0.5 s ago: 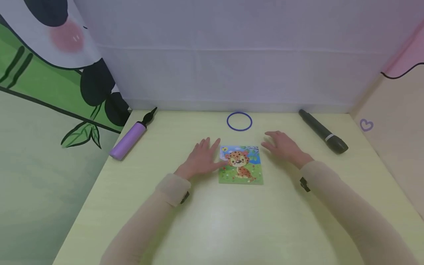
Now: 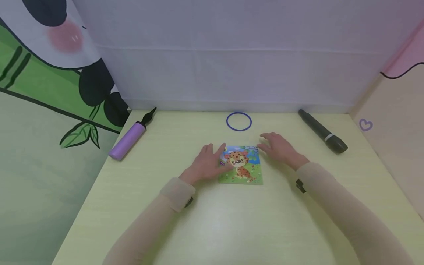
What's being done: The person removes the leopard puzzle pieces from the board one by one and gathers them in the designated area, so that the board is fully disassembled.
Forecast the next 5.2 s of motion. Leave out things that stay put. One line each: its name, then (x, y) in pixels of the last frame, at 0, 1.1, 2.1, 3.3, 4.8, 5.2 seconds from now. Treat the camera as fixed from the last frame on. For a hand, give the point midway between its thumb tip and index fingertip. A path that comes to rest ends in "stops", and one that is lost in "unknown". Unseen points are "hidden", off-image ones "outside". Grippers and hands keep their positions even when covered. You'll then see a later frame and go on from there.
left hand: (223, 155) (236, 173) (241, 179) (240, 179) (239, 182) (239, 182)
right hand: (253, 140) (247, 141) (241, 141) (231, 144) (220, 150) (218, 151)

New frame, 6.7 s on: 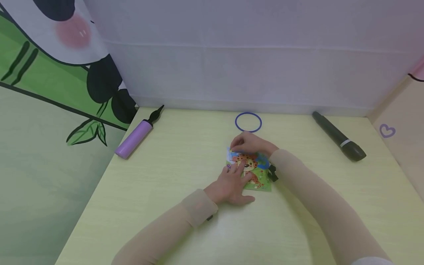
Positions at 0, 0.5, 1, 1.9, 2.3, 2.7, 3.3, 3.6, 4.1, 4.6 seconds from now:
puzzle piece with sun and sky: (234, 155) (235, 155) (235, 155) (254, 152) (266, 157) (273, 159) (276, 161) stops
right hand: (225, 150) (226, 149) (226, 149) (244, 145) (257, 148) (264, 150) stops

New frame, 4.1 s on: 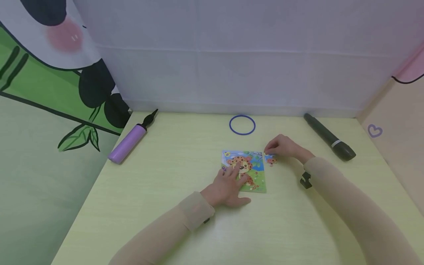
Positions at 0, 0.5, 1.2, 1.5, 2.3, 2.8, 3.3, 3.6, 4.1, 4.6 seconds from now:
right hand: (259, 152) (259, 152) (248, 150) (243, 151) (238, 152) (237, 153) (234, 154) stops

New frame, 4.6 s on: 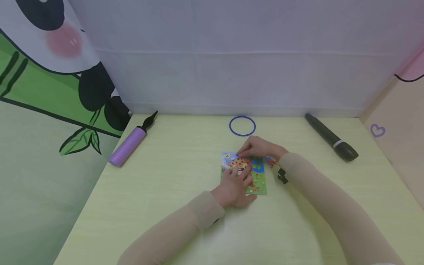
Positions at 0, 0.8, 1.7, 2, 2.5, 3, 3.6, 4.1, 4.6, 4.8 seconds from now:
puzzle piece with leopard spots: (242, 160) (242, 160) (245, 154) (243, 157) (244, 157) (244, 156) (246, 152) (247, 150) (257, 147) (262, 148)
left hand: (249, 184) (254, 176) (254, 176) (252, 180) (252, 180) (253, 180) (255, 176) stops
right hand: (232, 156) (235, 148) (234, 150) (232, 153) (232, 153) (233, 151) (235, 148) (237, 144) (247, 141) (253, 142)

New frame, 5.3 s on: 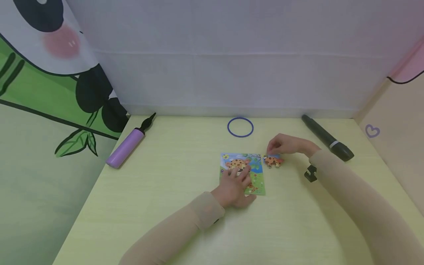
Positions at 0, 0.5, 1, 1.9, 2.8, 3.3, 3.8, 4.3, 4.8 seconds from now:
puzzle piece with leopard spots: (274, 160) (285, 161) stops
right hand: (262, 154) (274, 155) (275, 155) (275, 155) (258, 154) (246, 158) (243, 158) stops

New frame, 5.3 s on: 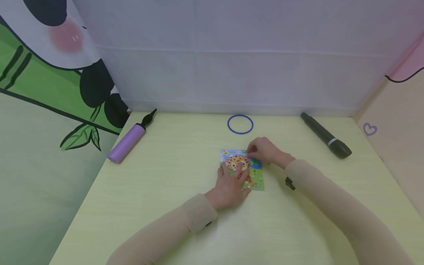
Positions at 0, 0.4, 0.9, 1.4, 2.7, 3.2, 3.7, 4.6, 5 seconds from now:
blue and green puzzle piece: (255, 160) (255, 160) (254, 159) (255, 159) (257, 154) (263, 152) (276, 153) (300, 159) (301, 159)
right hand: (240, 155) (240, 155) (240, 155) (240, 155) (245, 147) (253, 144) (266, 145) (289, 151) (290, 152)

